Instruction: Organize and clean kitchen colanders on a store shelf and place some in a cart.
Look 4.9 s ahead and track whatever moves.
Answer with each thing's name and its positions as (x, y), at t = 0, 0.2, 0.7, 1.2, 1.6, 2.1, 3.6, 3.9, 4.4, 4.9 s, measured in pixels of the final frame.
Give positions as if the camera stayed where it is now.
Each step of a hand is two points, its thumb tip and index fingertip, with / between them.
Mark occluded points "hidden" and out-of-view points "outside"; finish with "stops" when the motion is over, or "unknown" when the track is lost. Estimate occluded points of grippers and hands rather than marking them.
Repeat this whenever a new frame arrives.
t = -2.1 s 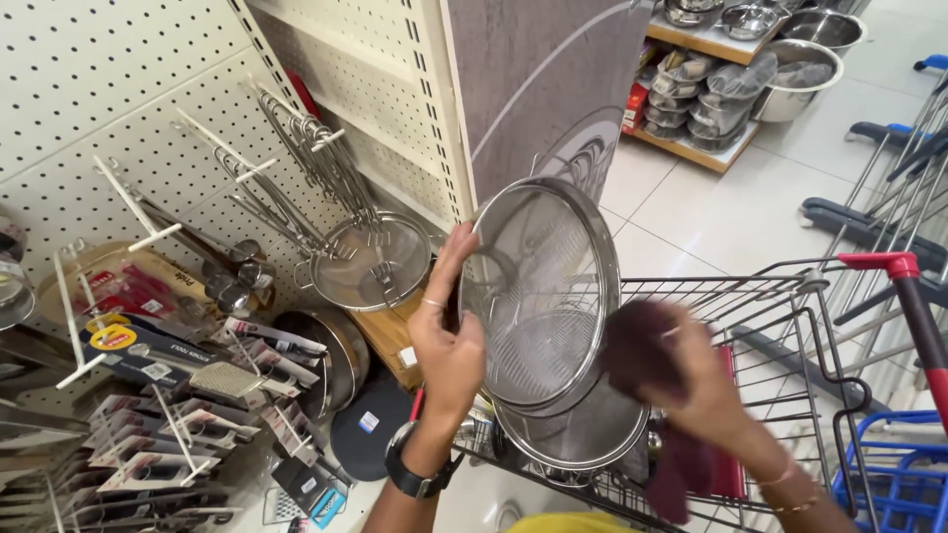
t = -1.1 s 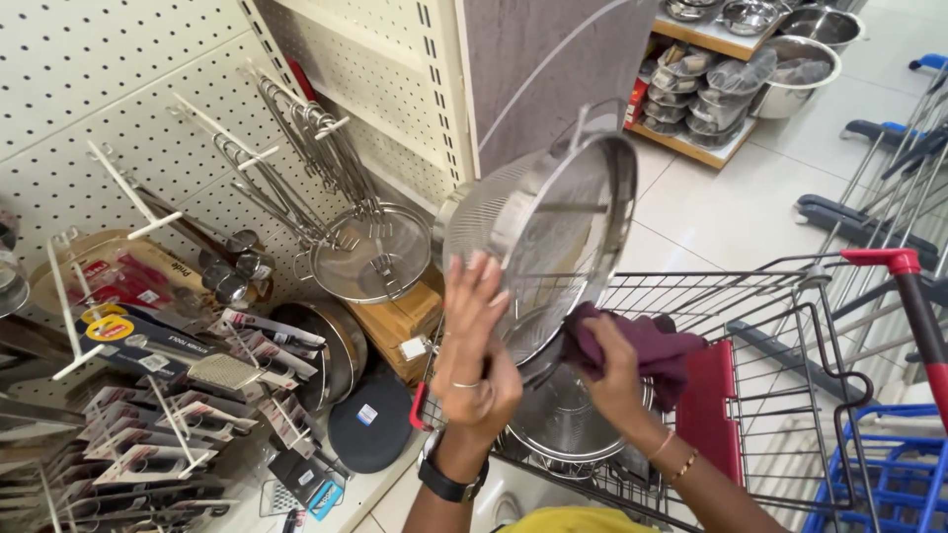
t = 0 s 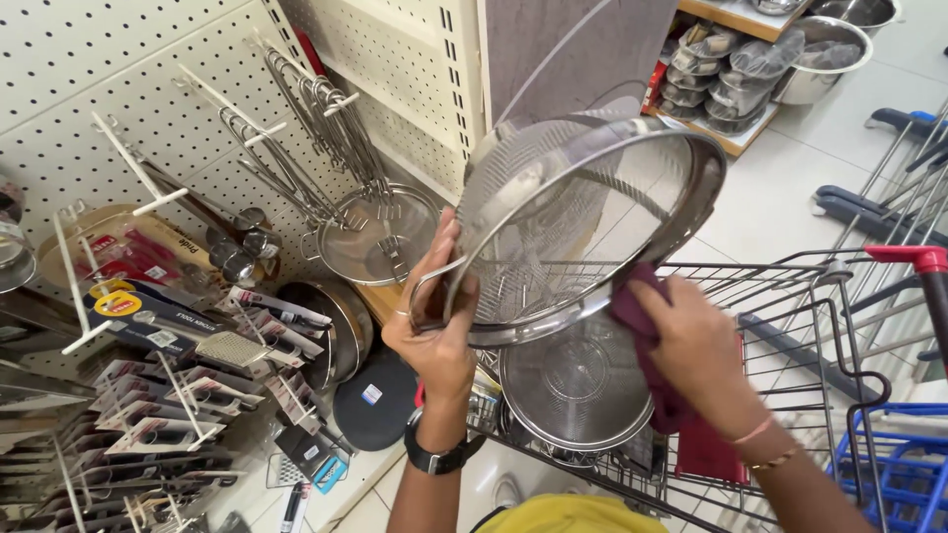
steel mesh colander: (570, 230) (562, 224) (560, 268) (477, 285) (513, 286) (496, 313) hidden hidden hidden hidden
maroon cloth: (652, 333) (590, 347) (537, 365) (641, 383) (650, 371) hidden hidden hidden hidden hidden
left hand: (481, 279)/(455, 241) (471, 280)/(439, 247) (479, 304)/(456, 265) (459, 288)/(440, 247) (485, 265)/(477, 222) (461, 256)/(447, 193) unknown
right hand: (643, 320)/(636, 284) (569, 357)/(566, 313) (525, 296)/(528, 249) (648, 302)/(661, 269) (634, 294)/(653, 253) (573, 213)/(553, 175) outside outside outside outside

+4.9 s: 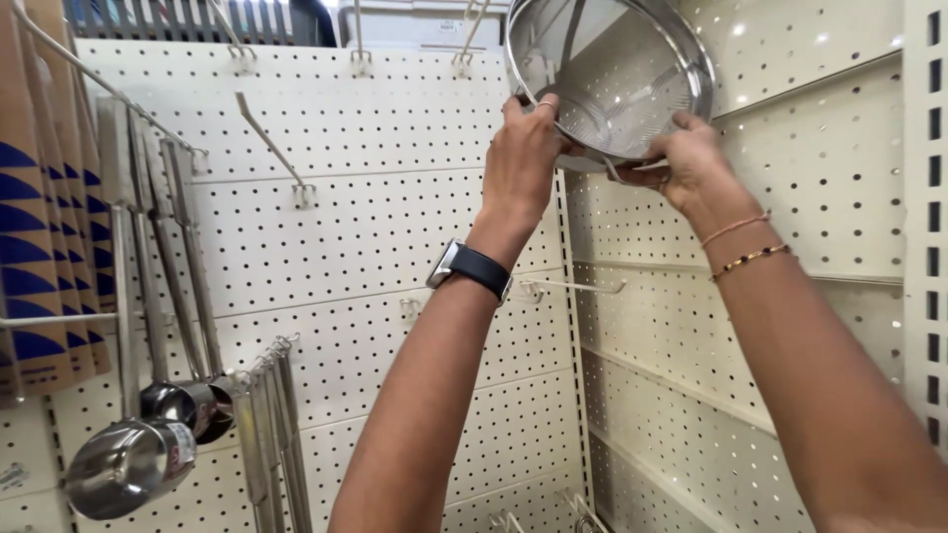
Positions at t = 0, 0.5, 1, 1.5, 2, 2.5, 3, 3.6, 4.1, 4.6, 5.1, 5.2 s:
steel mesh colander: (609, 71) (589, 100) (592, 90) (636, 207) hidden hidden hidden hidden hidden hidden hidden hidden
left hand: (572, 138)/(552, 117) (548, 158)/(540, 152) (558, 215)/(540, 137) (757, 331)/(699, 227) outside unknown
right hand: (649, 147)/(676, 115) (623, 163)/(673, 136) (618, 173)/(667, 142) (827, 305)/(885, 240) outside unknown

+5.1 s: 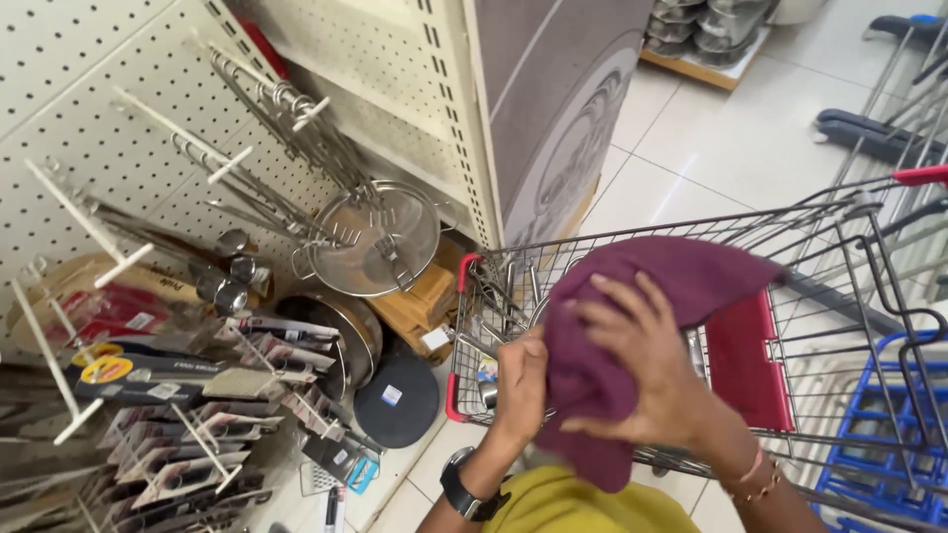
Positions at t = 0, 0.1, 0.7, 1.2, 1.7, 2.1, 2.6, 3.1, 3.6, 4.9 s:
steel mesh colander: (607, 363) (595, 356) (612, 358) (589, 351) (632, 351) (610, 362) (608, 359) (617, 366) (617, 375) (633, 377)
maroon cloth: (630, 326) (644, 339) (689, 361) (696, 343) (722, 325) (722, 295) (674, 314) (708, 319) (720, 328) (898, 295)
left hand: (544, 337)/(568, 344) (569, 344)/(576, 342) (580, 364)/(580, 358) (631, 362)/(626, 318) (590, 350)/(595, 328) (573, 349)/(577, 327) (577, 364)/(581, 342) (565, 374)/(571, 352) (563, 374)/(571, 352) (526, 363)/(540, 352)
right hand: (569, 420)/(584, 326) (624, 355)/(647, 276) (710, 306)/(685, 315) (729, 317)/(711, 314) (607, 405)/(619, 349) (697, 319)/(723, 282) (626, 366)/(650, 325) (644, 366)/(663, 327) (659, 370)/(672, 335) (767, 324)/(751, 291)

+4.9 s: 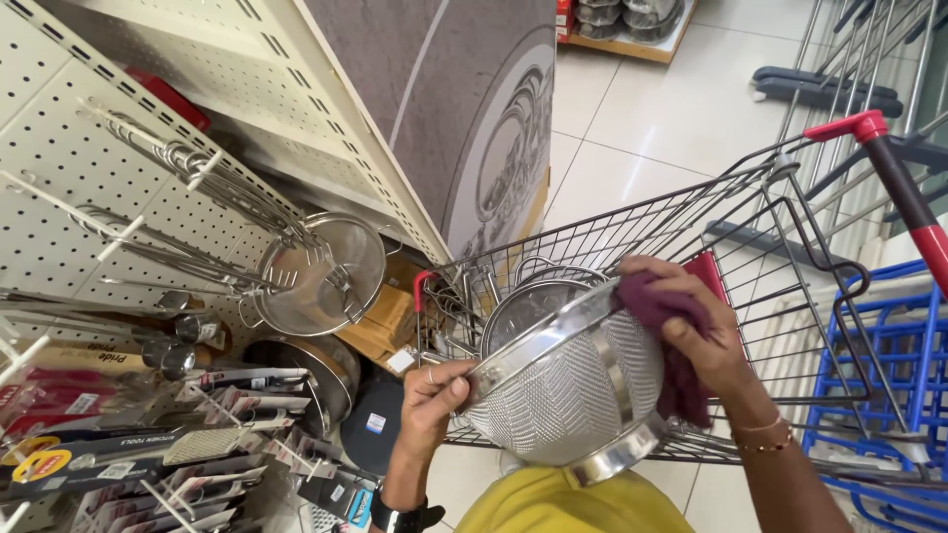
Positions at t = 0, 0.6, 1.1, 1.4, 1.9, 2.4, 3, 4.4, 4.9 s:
steel mesh colander: (563, 382) (540, 370) (548, 374) (546, 386) (541, 378) (552, 369) (552, 353) (533, 374) (539, 377)
maroon cloth: (670, 326) (630, 327) (657, 314) (636, 325) (665, 295) (599, 295) (658, 298) (616, 300) (656, 303)
left hand: (462, 382)/(477, 367) (568, 398)/(545, 324) (473, 351)/(477, 341) (480, 357)/(481, 348) (391, 358)/(419, 349) (517, 338)/(526, 318) (497, 335)/(506, 330) (447, 344)/(461, 346) (421, 355)/(437, 353)
right hand: (670, 315)/(654, 282) (556, 395)/(556, 348) (643, 280)/(646, 261) (540, 373)/(539, 332) (652, 277)/(660, 252) (536, 365)/(540, 325) (673, 276)/(672, 258) (626, 261)/(609, 226) (611, 293)/(613, 257)

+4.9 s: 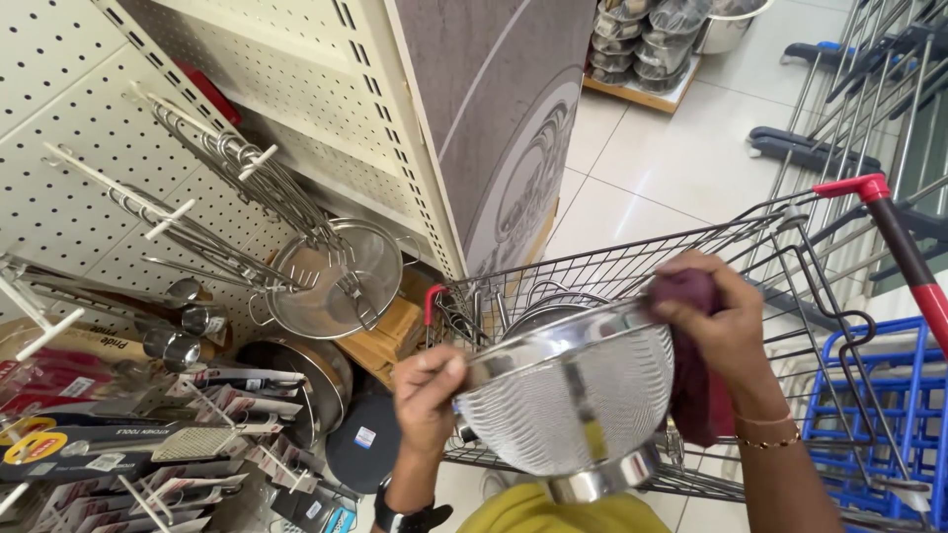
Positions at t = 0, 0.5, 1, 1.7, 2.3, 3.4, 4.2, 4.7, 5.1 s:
steel mesh colander: (570, 395) (580, 367) (571, 392) (587, 275) (576, 257) (550, 192) (590, 196) (595, 219) (591, 264)
maroon cloth: (690, 333) (738, 321) (725, 383) (620, 395) (609, 393) (611, 306) (666, 280) (628, 355) (684, 337)
left hand: (453, 364)/(467, 363) (406, 301)/(461, 282) (462, 323)/(488, 255) (504, 317)/(528, 226) (486, 298)/(500, 204) (496, 235)/(517, 153) (487, 198)/(512, 137) (511, 273)/(503, 207) (513, 315)/(517, 256)
right hand: (645, 319)/(650, 284) (743, 309)/(729, 292) (690, 375)/(718, 357) (586, 426)/(543, 388) (554, 401)/(538, 363) (565, 321)/(557, 296) (674, 227)/(655, 222) (565, 369)/(549, 337) (681, 285)/(660, 270)

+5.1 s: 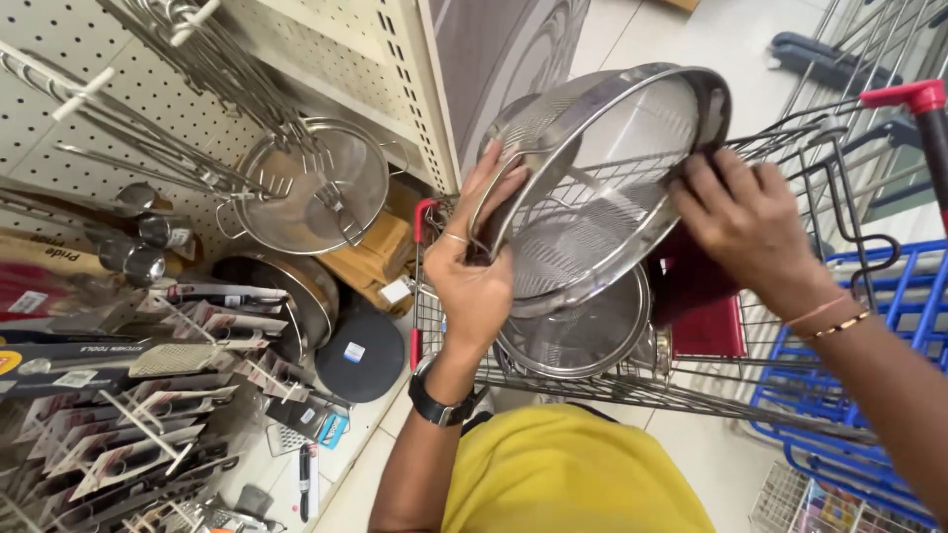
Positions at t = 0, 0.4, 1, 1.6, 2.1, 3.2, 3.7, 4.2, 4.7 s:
steel mesh colander: (595, 185) (585, 169) (624, 224) (582, 216) (562, 213) (554, 248) (508, 218) (303, 159) (64, 141)
maroon cloth: (689, 266) (623, 298) (573, 304) (582, 353) (593, 345) (628, 363) stops
left hand: (508, 240)/(516, 171) (513, 217)/(494, 173) (505, 243)/(518, 223) (481, 240)/(487, 207) (490, 236)/(489, 197) (491, 190)/(494, 155) (394, 163)/(401, 128) (67, 285)/outside outside
right hand: (688, 211)/(668, 194) (575, 317)/(551, 285) (564, 225)/(565, 186) (530, 288)/(509, 250) (555, 255)/(527, 246) (558, 146)/(581, 62) (579, 181)/(575, 148) (433, 183)/(431, 124) (214, 178)/(224, 95)

